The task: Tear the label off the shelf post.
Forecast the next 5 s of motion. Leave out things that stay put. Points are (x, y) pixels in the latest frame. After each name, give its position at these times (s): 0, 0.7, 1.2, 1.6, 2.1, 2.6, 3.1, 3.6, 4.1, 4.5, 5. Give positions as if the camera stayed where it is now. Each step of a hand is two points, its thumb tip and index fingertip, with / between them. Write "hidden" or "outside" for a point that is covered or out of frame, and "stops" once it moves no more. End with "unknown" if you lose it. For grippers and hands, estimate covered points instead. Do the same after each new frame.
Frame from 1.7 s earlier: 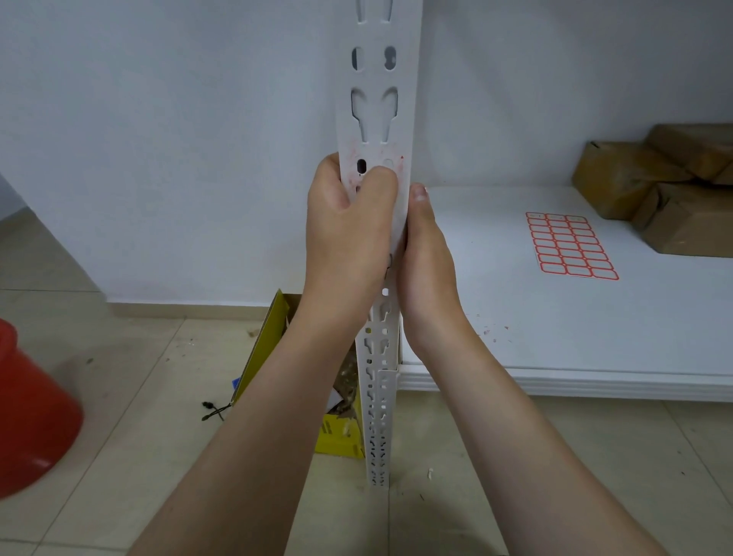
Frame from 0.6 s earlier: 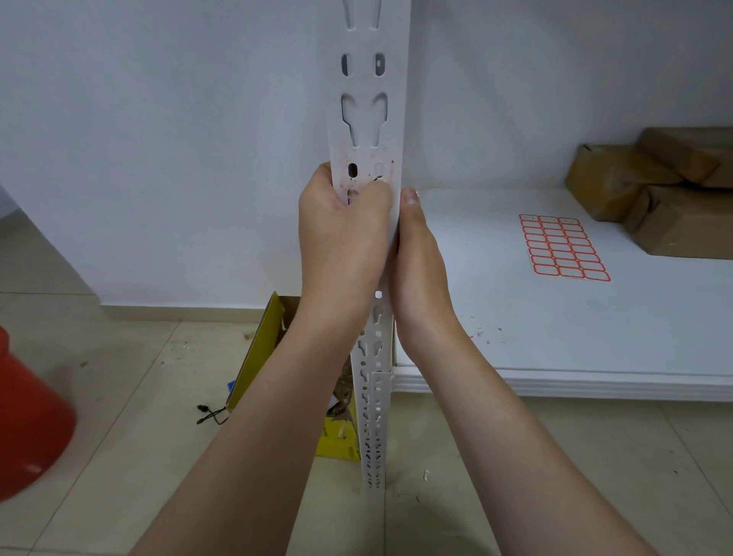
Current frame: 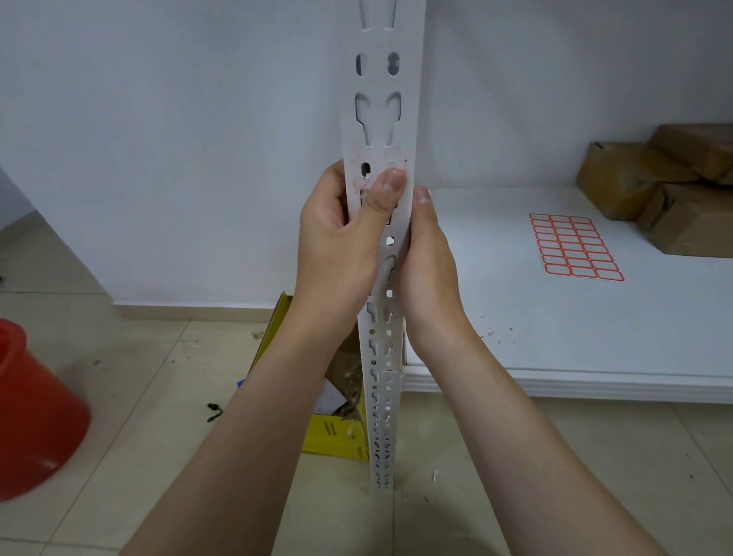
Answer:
left hand: (387, 170)/(386, 170) (382, 193)/(394, 183) (387, 181)/(389, 193) (383, 203)/(392, 190) (385, 180)/(384, 169) (418, 140)/(398, 170) (289, 171)/(323, 162) (268, 162)/(304, 190) (354, 177)/(374, 130) (359, 186)/(372, 134) (358, 185)/(369, 138)
right hand: (415, 191)/(383, 187) (414, 194)/(384, 189) (410, 189)/(379, 188) (413, 190)/(383, 188) (415, 186)/(382, 187) (413, 188)/(385, 188) (477, 166)/(456, 149) (490, 142)/(458, 205) (398, 161)/(372, 132) (395, 166)/(377, 136) (390, 179)/(380, 130)

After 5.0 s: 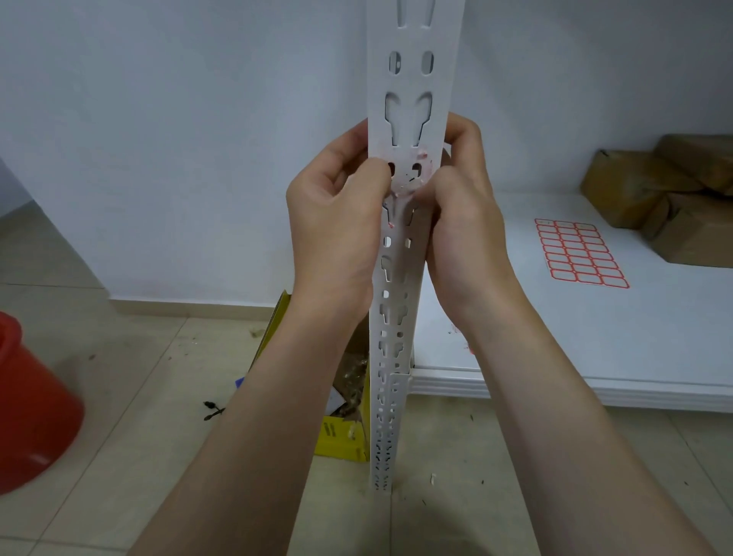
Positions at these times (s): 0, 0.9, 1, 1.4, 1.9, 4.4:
left hand: (379, 185)/(391, 138) (378, 181)/(396, 143) (380, 187)/(393, 142) (379, 189)/(396, 147) (375, 210)/(380, 160) unknown
right hand: (413, 179)/(405, 129) (423, 163)/(405, 128) (419, 170)/(403, 130) (416, 171)/(402, 134) (397, 183)/(386, 152) (411, 186)/(410, 150)

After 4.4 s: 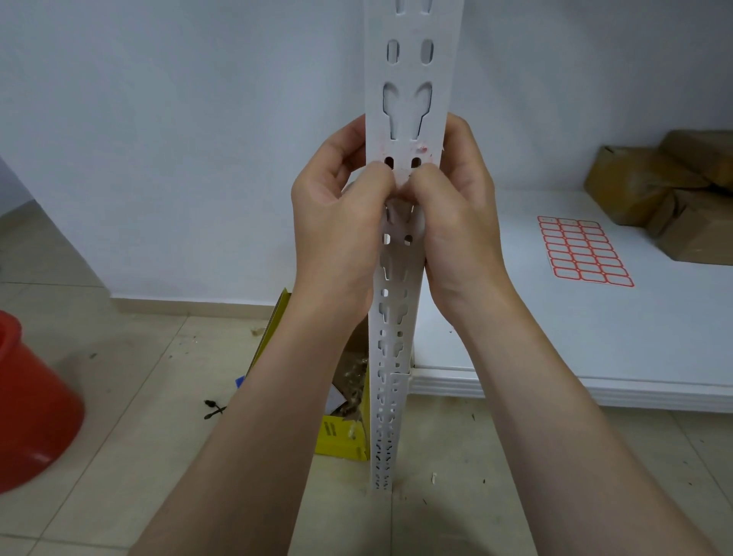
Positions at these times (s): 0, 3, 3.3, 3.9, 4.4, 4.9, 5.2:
right hand: (411, 181)/(409, 145) (472, 155)/(454, 151) (545, 111)/(476, 227) (423, 164)/(437, 108) (397, 167)/(425, 110) (391, 156)/(427, 117) (330, 172)/(396, 133)

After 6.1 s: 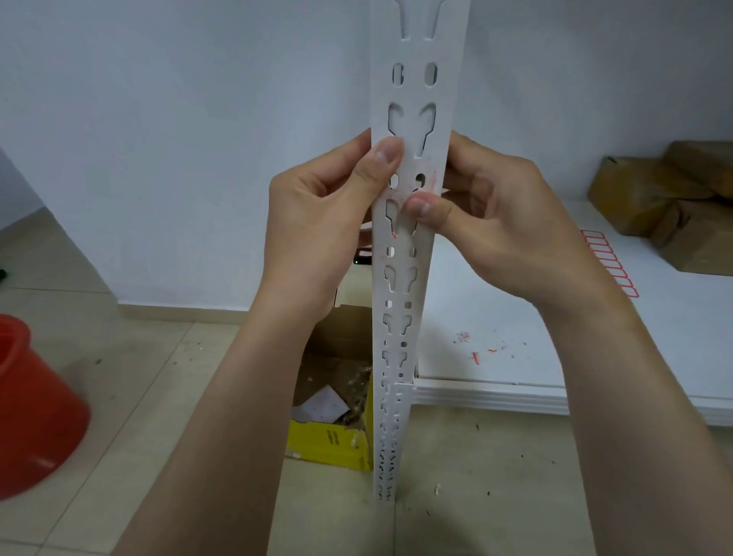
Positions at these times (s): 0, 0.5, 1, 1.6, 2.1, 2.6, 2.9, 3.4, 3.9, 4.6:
left hand: (384, 145)/(397, 135) (380, 137)/(415, 142) (379, 137)/(418, 144) (369, 132)/(425, 156) (413, 202)/(388, 151) (386, 184)/(398, 152) (453, 159)/(419, 157) (389, 186)/(395, 148) (379, 175)/(405, 152) (382, 178)/(412, 161)
right hand: (410, 197)/(397, 146) (391, 187)/(403, 153) (376, 178)/(399, 152) (355, 171)/(391, 162) (475, 184)/(455, 180) (516, 165)/(482, 220) (498, 155)/(477, 227) (493, 162)/(460, 175) (456, 171)/(432, 135) (422, 178)/(408, 143)

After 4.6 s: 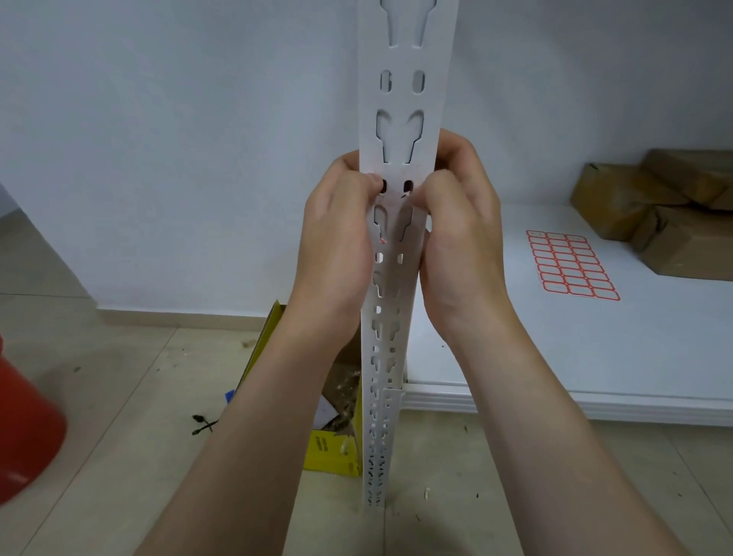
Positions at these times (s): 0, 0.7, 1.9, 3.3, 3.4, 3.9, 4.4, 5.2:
left hand: (370, 185)/(400, 168) (370, 160)/(397, 167) (369, 185)/(371, 134) (371, 189)/(403, 152) (372, 189)/(403, 155) (367, 192)/(397, 152) (362, 185)/(393, 154) (388, 215)/(367, 147)
right hand: (411, 186)/(396, 150) (408, 195)/(398, 152) (389, 206)/(401, 143) (397, 192)/(399, 155) (393, 186)/(399, 153) (382, 180)/(396, 155) (392, 191)/(401, 156) (393, 191)/(407, 146)

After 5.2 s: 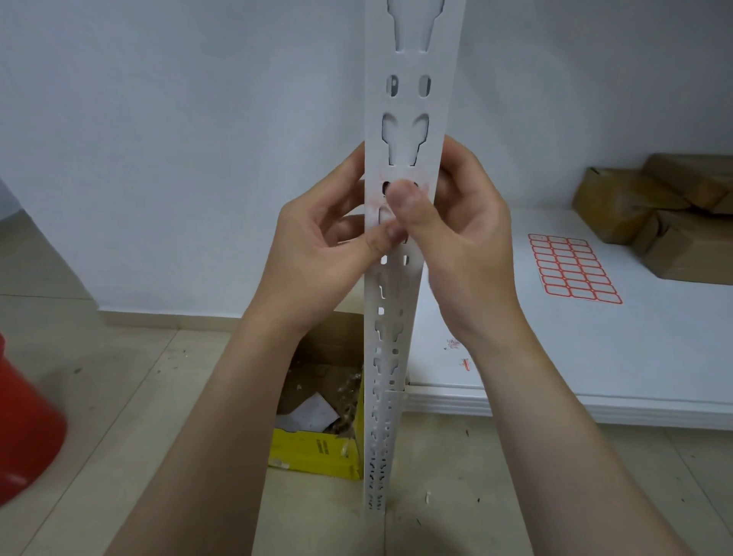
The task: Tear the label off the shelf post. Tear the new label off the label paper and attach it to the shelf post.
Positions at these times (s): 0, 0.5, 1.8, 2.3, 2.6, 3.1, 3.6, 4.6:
sheet of red-bordered white labels: (574, 268) (574, 268) (541, 343) (526, 379) (532, 405) (536, 377) (569, 335) (607, 350)
left hand: (391, 216)/(371, 150) (546, 267)/(563, 278) (505, 298)/(486, 287) (514, 301)/(501, 286) (519, 318)/(505, 304) (523, 326)/(509, 311) (540, 273)/(530, 258) (544, 271)/(555, 279)
right hand: (397, 193)/(411, 149) (539, 269)/(530, 255) (546, 329)/(541, 334) (516, 360)/(539, 310) (525, 410)/(522, 323) (524, 402)/(532, 291) (580, 267)/(591, 254) (573, 262)/(581, 281)

